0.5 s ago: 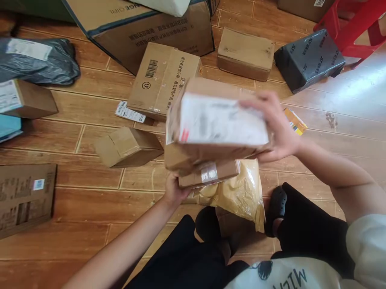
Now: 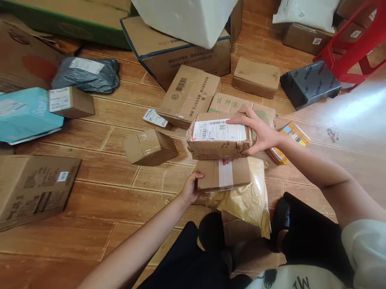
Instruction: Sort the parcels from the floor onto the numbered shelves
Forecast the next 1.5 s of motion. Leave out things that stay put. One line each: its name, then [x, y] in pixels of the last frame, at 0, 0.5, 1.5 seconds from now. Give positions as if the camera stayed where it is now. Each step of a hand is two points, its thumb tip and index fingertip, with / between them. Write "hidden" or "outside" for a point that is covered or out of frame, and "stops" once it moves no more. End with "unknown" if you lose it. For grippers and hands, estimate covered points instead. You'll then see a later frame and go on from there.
crumpled cardboard box with white shipping label: [220, 135] [228, 117] [232, 171]
small flat brown taped box: hidden [209, 146] [201, 164]
right hand: [241, 156]/[225, 123] [241, 127]/[237, 116] [248, 190]/[249, 150]

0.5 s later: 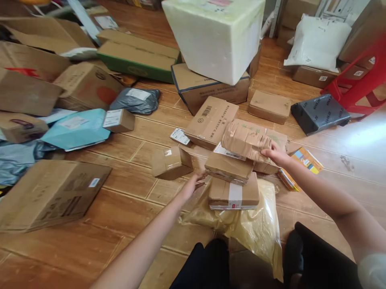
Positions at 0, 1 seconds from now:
crumpled cardboard box with white shipping label: [247, 142] [248, 194]
small flat brown taped box: [229, 168] [219, 184]
yellow plastic mailer bag: [244, 221] [249, 228]
right hand: [259, 153]/[255, 141] [262, 215]/[265, 174]

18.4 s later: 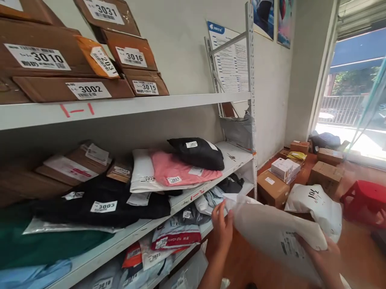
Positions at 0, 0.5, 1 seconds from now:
white plastic mailer bag: [279, 237] [253, 151] [211, 154]
left hand: [237, 212]/[237, 202] [226, 162]/[216, 155] [196, 143]/[197, 141]
right hand: [298, 239]/[307, 236] [266, 155]/[267, 154] [222, 161]/[222, 165]

